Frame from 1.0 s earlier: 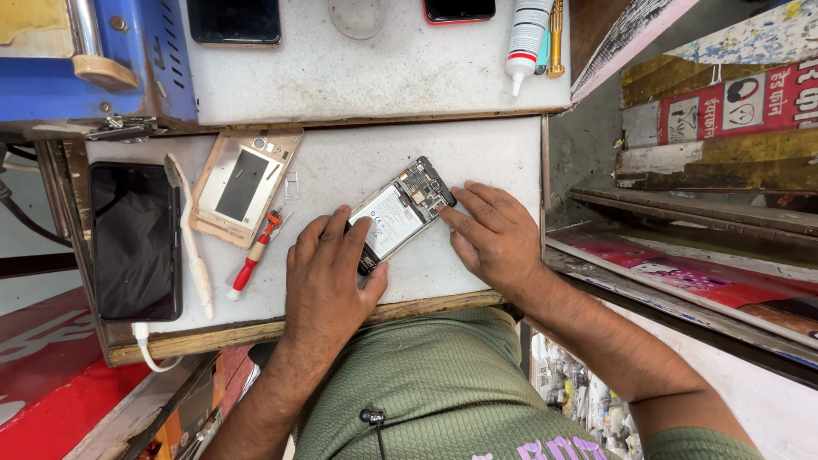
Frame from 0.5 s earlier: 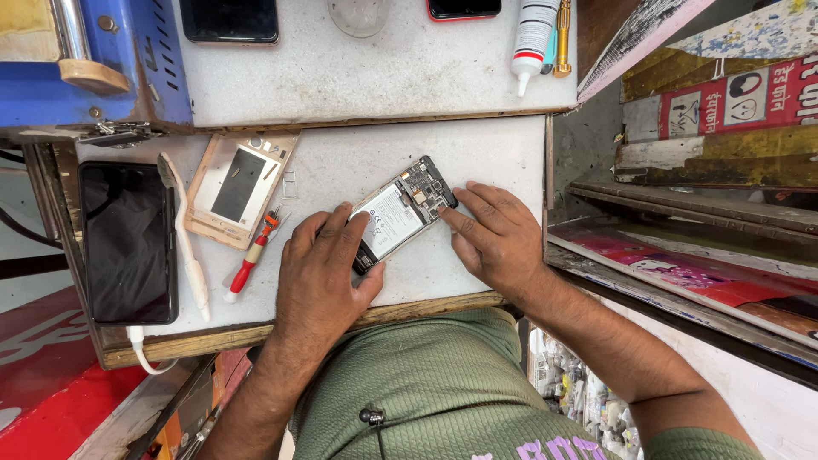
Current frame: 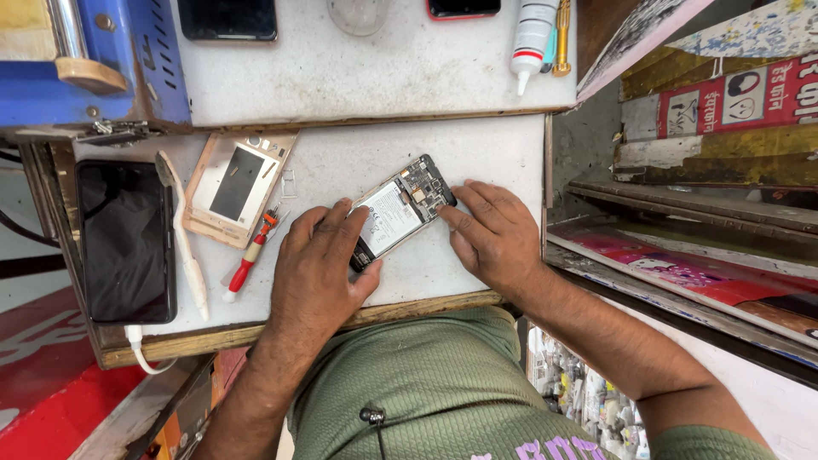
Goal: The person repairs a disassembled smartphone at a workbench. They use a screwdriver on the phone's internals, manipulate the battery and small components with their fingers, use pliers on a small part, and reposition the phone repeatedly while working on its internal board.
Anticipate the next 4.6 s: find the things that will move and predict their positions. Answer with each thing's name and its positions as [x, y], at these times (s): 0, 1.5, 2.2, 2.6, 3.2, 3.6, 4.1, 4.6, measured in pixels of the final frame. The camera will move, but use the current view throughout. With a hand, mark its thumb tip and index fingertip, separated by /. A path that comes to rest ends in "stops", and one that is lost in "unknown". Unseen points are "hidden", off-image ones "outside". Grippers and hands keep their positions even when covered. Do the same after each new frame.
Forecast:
opened smartphone with exposed battery: [397, 212] [375, 195] stops
red screwdriver: [252, 254] [247, 224] [244, 230] [240, 239] [229, 257] [352, 260] [393, 262] [397, 264]
left hand: [376, 262]/[358, 208] [258, 241]/[246, 239] [260, 262]/[259, 241] [250, 251]/[231, 233] [245, 262]/[226, 246] [368, 255]/[358, 250] [403, 258]/[400, 243] [407, 260]/[400, 251]
right hand: [456, 226]/[444, 208] [423, 230]/[428, 177] [428, 231]/[428, 176] [428, 232]/[428, 175] [429, 231]/[430, 176] [428, 232]/[426, 181] [428, 231]/[423, 184] [426, 230]/[423, 187]

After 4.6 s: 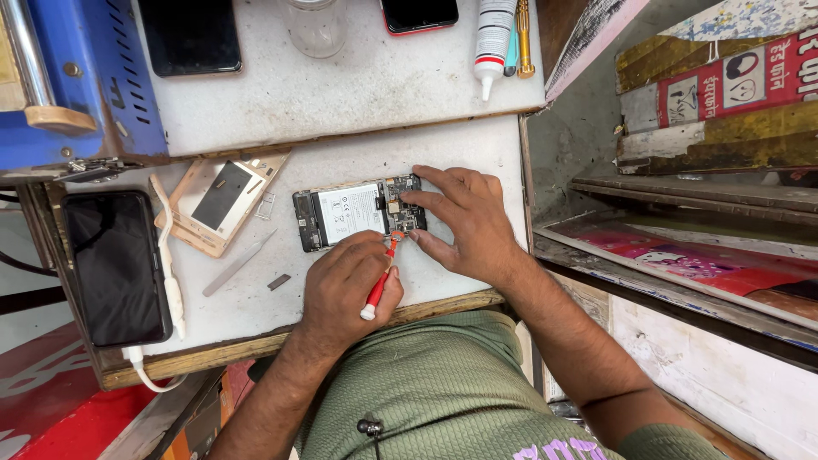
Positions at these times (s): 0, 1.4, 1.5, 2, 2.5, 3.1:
opened smartphone with exposed battery: [359, 212] [363, 206] [363, 205] [364, 205] [370, 214] [376, 219]
red screwdriver: [382, 273] [182, 274] stops
left hand: [394, 269]/[386, 261] [233, 283]/[188, 254] [236, 286]/[191, 257] [288, 284]/[276, 279] [277, 251]/[279, 227] [306, 243]/[308, 218]
right hand: [413, 238]/[406, 196] [416, 236]/[410, 191] [415, 235]/[409, 191] [416, 239]/[414, 198] [422, 238]/[430, 214] [432, 233]/[431, 197]

